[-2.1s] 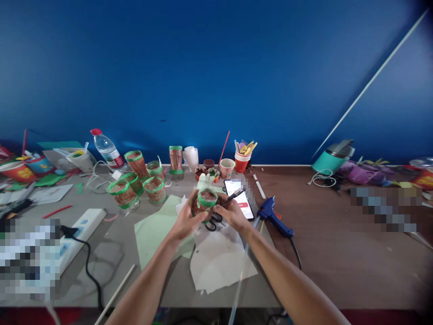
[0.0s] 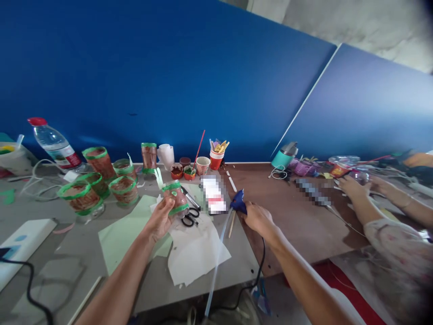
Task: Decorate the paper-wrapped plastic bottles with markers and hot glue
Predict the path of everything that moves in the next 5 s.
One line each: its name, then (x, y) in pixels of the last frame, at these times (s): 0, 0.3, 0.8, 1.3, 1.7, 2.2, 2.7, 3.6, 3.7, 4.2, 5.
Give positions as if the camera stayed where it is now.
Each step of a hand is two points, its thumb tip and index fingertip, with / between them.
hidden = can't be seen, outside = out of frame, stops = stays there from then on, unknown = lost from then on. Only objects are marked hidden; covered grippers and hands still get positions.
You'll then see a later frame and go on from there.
brown paper-wrapped bottle with green rims: (176, 199) (175, 198) (177, 200) (181, 204) (179, 202) (181, 200) (180, 201) (185, 208) (185, 209) (183, 206) (170, 198)
blue hot glue gun: (239, 203) (247, 196) (240, 189) (260, 182) (213, 201) (209, 211) (207, 213) (224, 201) (223, 202) (219, 205) (223, 199)
pale green bunny-eared paper cutout: (159, 179) (146, 182) (149, 183) (155, 186) (153, 180) (174, 176) (169, 179) (188, 185) (192, 187) (195, 195) (201, 199)
left hand: (175, 198)/(177, 198) (175, 198)/(177, 198) (178, 202)/(178, 204) (179, 207)/(183, 206) (180, 204)/(183, 203) (189, 208)/(183, 202) (180, 201)/(181, 202) (188, 207)/(183, 196) (191, 210)/(184, 196) (190, 210)/(181, 195) (162, 192)/(173, 190)
right hand: (244, 213)/(245, 207) (253, 207)/(252, 197) (244, 201)/(244, 189) (254, 191)/(245, 186) (208, 211)/(203, 208) (202, 217)/(199, 221) (200, 220)/(198, 224) (215, 210)/(208, 205) (214, 211)/(206, 205) (210, 213)/(204, 208) (214, 204)/(211, 199)

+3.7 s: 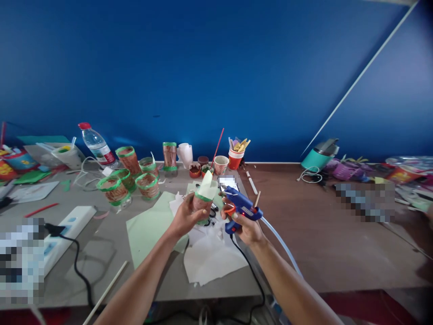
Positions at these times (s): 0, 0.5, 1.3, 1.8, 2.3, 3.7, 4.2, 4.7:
brown paper-wrapped bottle with green rims: (202, 208) (199, 205) (187, 196) (184, 196) (192, 196) (196, 196) stops
blue hot glue gun: (241, 204) (237, 207) (241, 200) (230, 205) (234, 205) (226, 217) stops
pale green bunny-eared paper cutout: (207, 188) (211, 196) (216, 201) stops
left hand: (207, 209)/(201, 194) (207, 209)/(198, 193) (180, 189)/(190, 188) (174, 191)/(191, 190) (187, 195)/(193, 190) (203, 206)/(193, 187) (202, 207)/(192, 186) (202, 206)/(194, 189)
right hand: (231, 213)/(223, 206) (227, 214)/(220, 209) (231, 205)/(228, 200) (222, 213)/(217, 209) (224, 212)/(218, 204) (215, 224)/(218, 225) stops

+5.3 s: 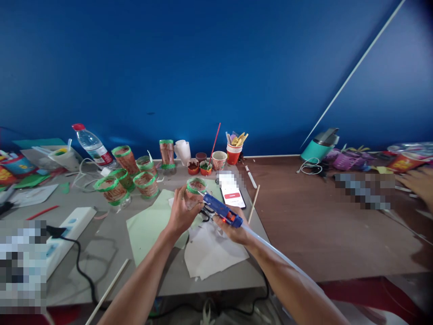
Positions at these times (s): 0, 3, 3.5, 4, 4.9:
blue hot glue gun: (223, 211) (225, 208) (222, 210) (225, 208) (239, 199)
right hand: (214, 218)/(222, 222) (215, 214)/(225, 221) (212, 217)/(223, 223) (215, 215)/(224, 222) (237, 205)/(221, 203)

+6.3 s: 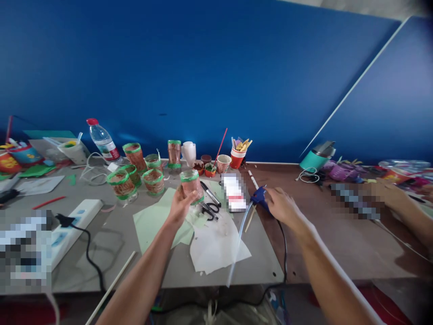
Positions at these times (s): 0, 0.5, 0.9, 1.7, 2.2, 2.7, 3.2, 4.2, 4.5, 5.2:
brown paper-wrapped bottle with green rims: (191, 186) (186, 185) (187, 187) (199, 192) (204, 198) stops
pale green bunny-eared paper cutout: (197, 217) (197, 217) (196, 217) (214, 185) (216, 180) (215, 181) (216, 181) (218, 181) stops
left hand: (196, 191)/(193, 184) (192, 188)/(188, 181) (192, 189)/(188, 182) (205, 199)/(199, 192) (210, 203)/(203, 191) (214, 204)/(206, 192) stops
right hand: (265, 200)/(259, 191) (203, 216)/(203, 215) (198, 222)/(199, 216) (217, 187)/(219, 187) (221, 187)/(221, 186) (220, 187)/(220, 186) (222, 186)/(220, 186) (217, 191)/(221, 180) (215, 192)/(220, 178) (213, 193)/(222, 175)

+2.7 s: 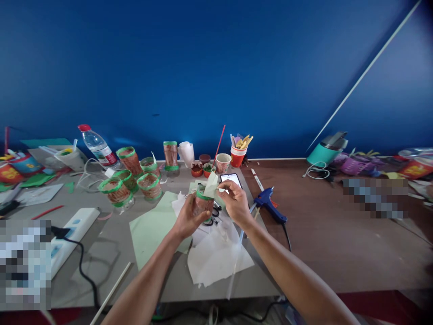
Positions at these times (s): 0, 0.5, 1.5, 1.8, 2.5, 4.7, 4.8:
right hand: (218, 191)/(218, 190) (219, 190)/(217, 191) (214, 196)/(218, 184) (213, 196)/(217, 182) (211, 197)/(220, 178) (213, 194)/(214, 183) (213, 193)/(215, 184)

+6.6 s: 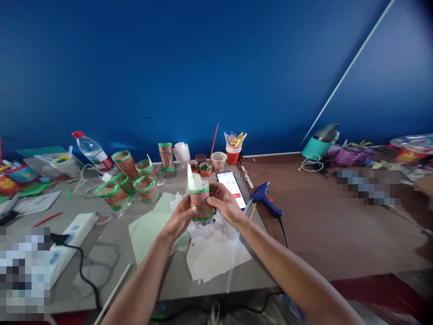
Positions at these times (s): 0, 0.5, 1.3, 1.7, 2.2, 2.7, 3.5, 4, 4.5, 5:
pale green bunny-eared paper cutout: (194, 179) (196, 179) (202, 185) (205, 183) (187, 177) (183, 179) (176, 182) (182, 183) (187, 182) (190, 181)
left hand: (198, 207)/(203, 194) (198, 206)/(206, 195) (207, 211)/(203, 192) (207, 210)/(203, 192) (195, 203)/(201, 193) (195, 208)/(203, 198) (186, 213)/(197, 202) (190, 215)/(202, 203) (190, 205)/(195, 193) (189, 203)/(192, 189)
right hand: (206, 199)/(207, 185) (206, 199)/(208, 184) (207, 198)/(212, 179) (209, 195)/(214, 177) (212, 195)/(214, 179) (204, 204)/(205, 185) (205, 202)/(205, 183) (204, 209)/(203, 185) (203, 208)/(208, 181) (204, 207)/(208, 182)

